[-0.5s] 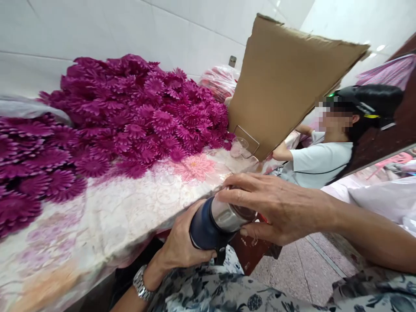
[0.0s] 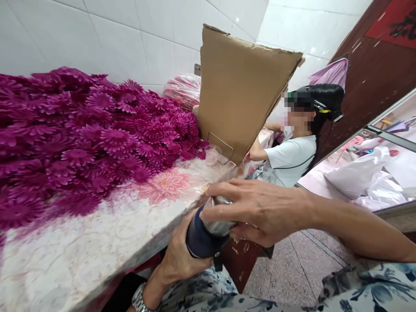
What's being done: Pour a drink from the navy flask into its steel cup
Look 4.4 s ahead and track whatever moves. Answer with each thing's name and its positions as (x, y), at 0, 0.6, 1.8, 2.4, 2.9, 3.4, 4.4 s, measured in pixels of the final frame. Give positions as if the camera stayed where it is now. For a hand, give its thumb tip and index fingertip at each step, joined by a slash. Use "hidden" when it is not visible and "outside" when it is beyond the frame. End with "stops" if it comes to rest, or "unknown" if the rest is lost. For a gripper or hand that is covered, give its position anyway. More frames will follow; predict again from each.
navy flask: (202, 237) (197, 240) (170, 243) (155, 254) (145, 266) (141, 271) (143, 270)
steel flask cup: (218, 216) (216, 218) (219, 186) (201, 190) (197, 191) (193, 193) (189, 194)
left hand: (207, 249)/(200, 207) (205, 261)/(200, 211) (177, 266)/(166, 217) (151, 275)/(150, 224) (160, 274)/(153, 224) (157, 277)/(152, 226) (165, 260)/(158, 223)
right hand: (231, 230)/(204, 219) (236, 222)/(209, 231) (214, 202)/(218, 175) (196, 208)/(200, 175) (192, 209)/(196, 176) (188, 207)/(194, 178) (184, 206)/(195, 181)

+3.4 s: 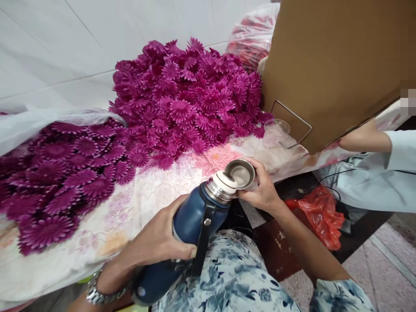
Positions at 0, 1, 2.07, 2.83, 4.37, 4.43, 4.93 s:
navy flask: (185, 234) (184, 238) (175, 285) (175, 290) (178, 256) (178, 257) (186, 256)
steel flask cup: (240, 175) (241, 174) (240, 215) (234, 219) (232, 180) stops
left hand: (195, 247)/(199, 196) (201, 240)/(203, 196) (179, 295)/(195, 227) (189, 288)/(200, 242) (173, 300)/(182, 220) (174, 300)/(183, 220) (184, 301)/(191, 217)
right hand: (233, 190)/(244, 160) (229, 186)/(245, 163) (228, 224)/(246, 201) (226, 226)/(239, 205) (211, 271)/(203, 236) (206, 273)/(196, 242) (215, 266)/(201, 247)

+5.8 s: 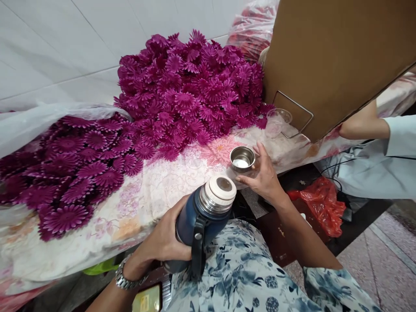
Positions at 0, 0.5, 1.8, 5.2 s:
navy flask: (198, 222) (194, 230) (180, 264) hidden
steel flask cup: (242, 161) (248, 189) (231, 205) hidden
left hand: (198, 249)/(200, 193) (199, 248)/(204, 198) (191, 264)/(200, 226) unknown
right hand: (235, 178)/(257, 142) (241, 201)/(249, 170) (229, 216)/(231, 192) unknown

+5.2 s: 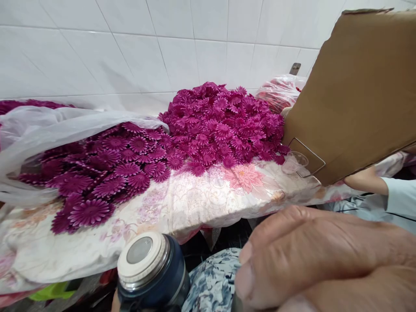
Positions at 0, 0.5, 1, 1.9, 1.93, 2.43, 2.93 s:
navy flask: hidden hidden hidden (218, 258) (219, 258) (205, 282) (194, 297)
steel flask cup: hidden hidden (272, 230) (270, 228) (270, 228) (253, 235) (246, 237)

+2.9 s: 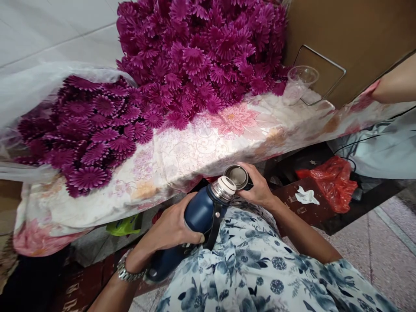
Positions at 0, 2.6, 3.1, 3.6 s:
steel flask cup: (237, 178) (301, 112) (311, 104) (316, 104)
right hand: (234, 188)/(238, 164) (285, 123)/(314, 94) (297, 110)/(326, 90) (298, 117)/(338, 91)

